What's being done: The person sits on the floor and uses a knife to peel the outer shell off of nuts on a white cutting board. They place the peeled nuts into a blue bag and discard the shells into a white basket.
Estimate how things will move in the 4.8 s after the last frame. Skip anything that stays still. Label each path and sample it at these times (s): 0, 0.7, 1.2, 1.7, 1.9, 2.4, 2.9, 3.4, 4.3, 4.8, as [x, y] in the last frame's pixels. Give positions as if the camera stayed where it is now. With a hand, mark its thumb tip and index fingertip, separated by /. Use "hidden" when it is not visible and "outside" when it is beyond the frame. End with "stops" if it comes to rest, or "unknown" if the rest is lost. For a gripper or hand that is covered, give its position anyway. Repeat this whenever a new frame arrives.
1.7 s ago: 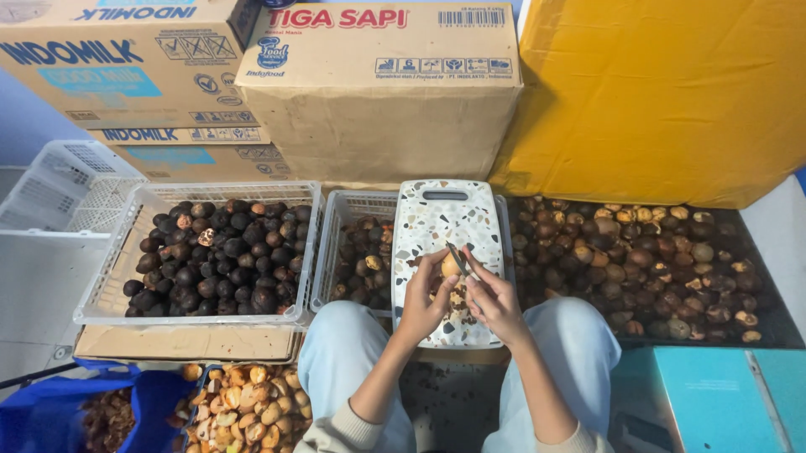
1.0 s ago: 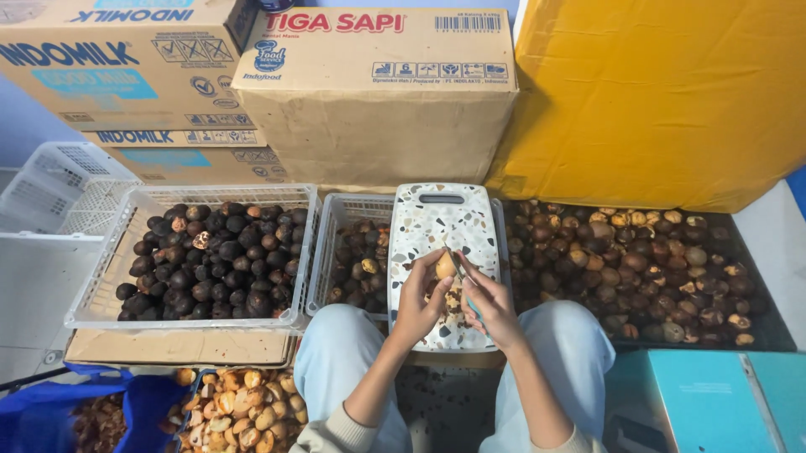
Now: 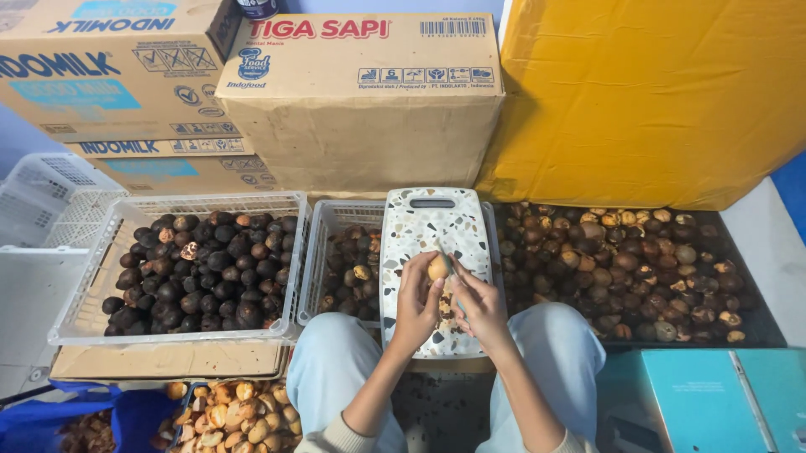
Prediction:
right hand: [453, 278]/[448, 258] [450, 286]/[444, 258] [451, 289]/[446, 263] [446, 297]/[444, 261] [451, 290]/[444, 261] [449, 294]/[449, 259] [454, 289]/[446, 268] [451, 294]/[446, 262] [444, 294]/[442, 266] [459, 279]/[450, 254]

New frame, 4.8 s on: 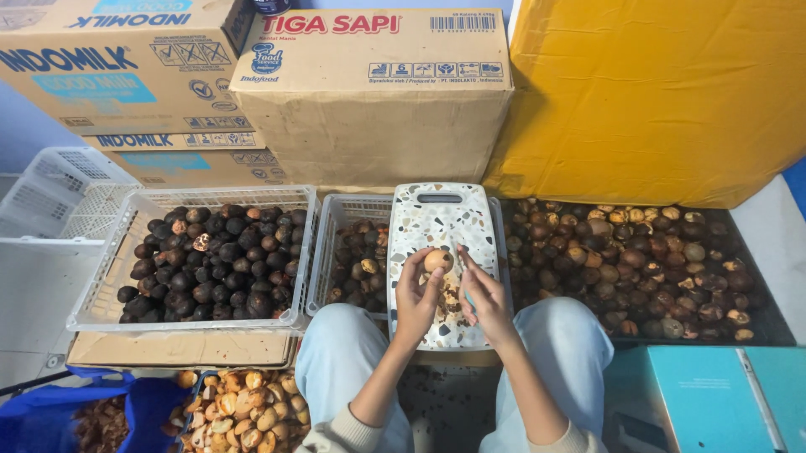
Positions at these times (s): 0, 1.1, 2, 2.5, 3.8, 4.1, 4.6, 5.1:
right hand: [466, 271]/[458, 246] [465, 275]/[460, 253] [471, 264]/[458, 255] [464, 272]/[456, 252] [454, 290]/[455, 253] [452, 290]/[456, 252] [448, 288]/[452, 257] [458, 287]/[463, 246]

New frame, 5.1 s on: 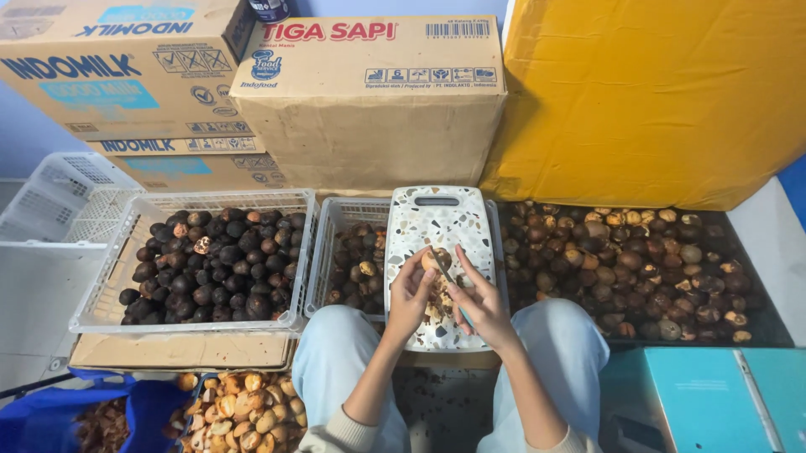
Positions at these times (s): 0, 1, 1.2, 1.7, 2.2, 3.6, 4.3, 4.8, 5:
left hand: [433, 269]/[429, 245] [425, 267]/[426, 245] [425, 267]/[429, 246] [420, 269]/[424, 248] [415, 267]/[421, 245] [436, 278]/[425, 248] stops
right hand: [451, 287]/[455, 247] [454, 273]/[445, 251] [448, 286]/[447, 251] [436, 281]/[442, 250] [448, 289]/[449, 254] [448, 291]/[448, 259] [466, 274]/[455, 258] [445, 289]/[449, 253] [449, 286]/[449, 257]

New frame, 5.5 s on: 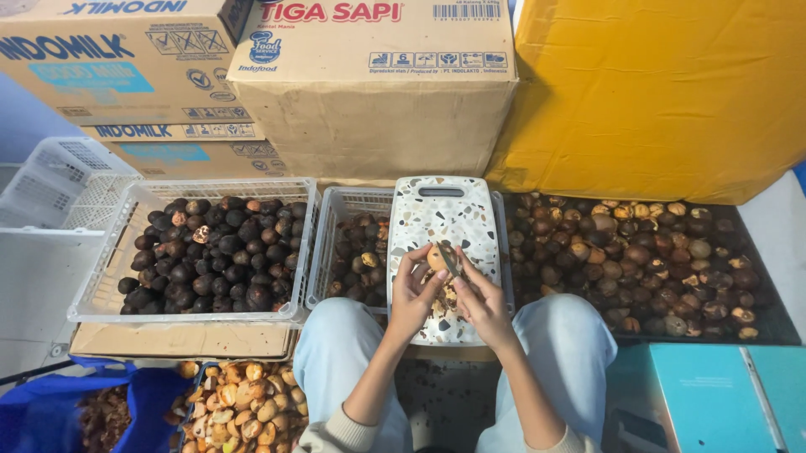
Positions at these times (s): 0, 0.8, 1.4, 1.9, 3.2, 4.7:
small knife with teal handle: [456, 272] [465, 264] [485, 288] [485, 298] [459, 282] [451, 278]
tan partly peeled nut: [441, 258] [451, 266] [441, 270] [449, 281] [442, 276] [441, 276]
left hand: [447, 271]/[432, 243] [454, 279]/[445, 255] [447, 275]/[437, 264] [442, 288]/[438, 271] [449, 287]/[439, 268] [445, 283]/[437, 278]
right hand: [457, 280]/[455, 250] [466, 272]/[460, 255] [473, 284]/[469, 272] [479, 289]/[476, 301] [460, 288]/[455, 303] [448, 283]/[453, 302]

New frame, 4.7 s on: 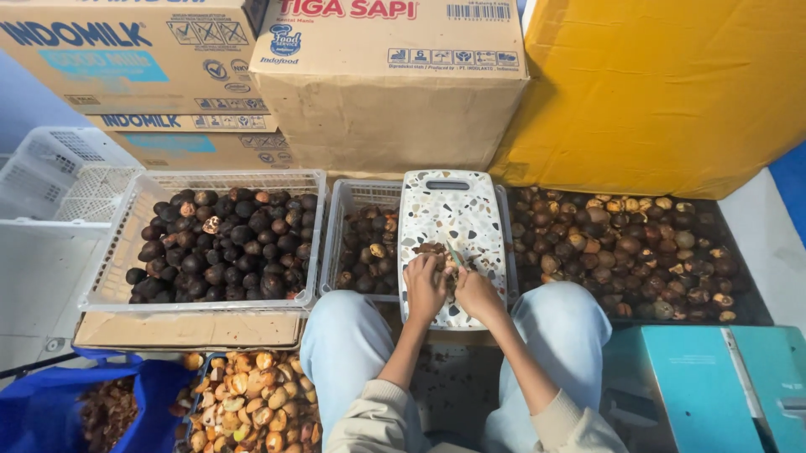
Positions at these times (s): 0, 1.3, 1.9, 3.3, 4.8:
left hand: [452, 269]/[444, 265] [449, 273]/[442, 263] [447, 263]/[441, 261] [452, 263]/[446, 246] [454, 265]/[444, 249]
right hand: [458, 268]/[461, 287] [456, 269]/[460, 287] [457, 263]/[462, 280] [458, 268]/[465, 283] [465, 254]/[466, 276]

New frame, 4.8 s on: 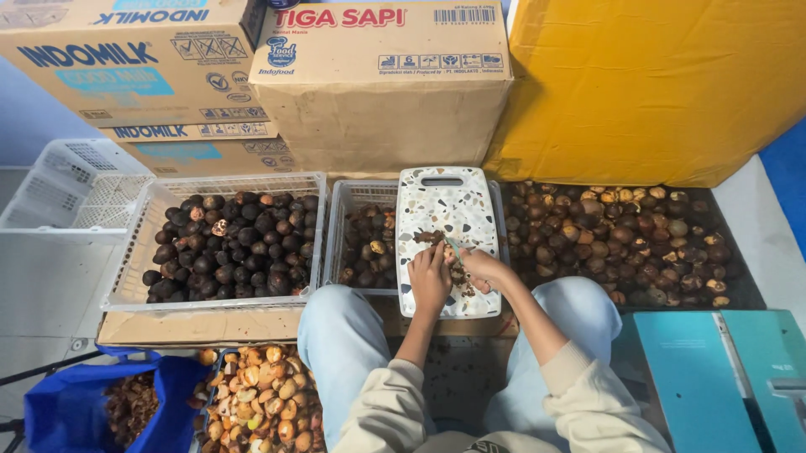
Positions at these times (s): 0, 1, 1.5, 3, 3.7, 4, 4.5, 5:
small knife with teal handle: [462, 253] [489, 266] [491, 262] [478, 262] [476, 256] [473, 254] [476, 251] [480, 255]
tan partly peeled nut: [448, 253] [453, 245] [452, 243] [466, 258] [465, 249] stops
left hand: [452, 259]/[442, 243] [459, 255]/[441, 244] [461, 254]/[451, 235] [471, 264]/[465, 248] [467, 255]/[460, 243] [464, 255]/[457, 242] [471, 258]/[459, 243] [471, 256]/[461, 243]
right hand: [462, 247]/[464, 269] [477, 253]/[481, 270] [476, 253]/[481, 272] [481, 264]/[479, 283] [476, 256]/[482, 273] [473, 251]/[482, 269] [476, 246]/[482, 266] [479, 254]/[490, 273]

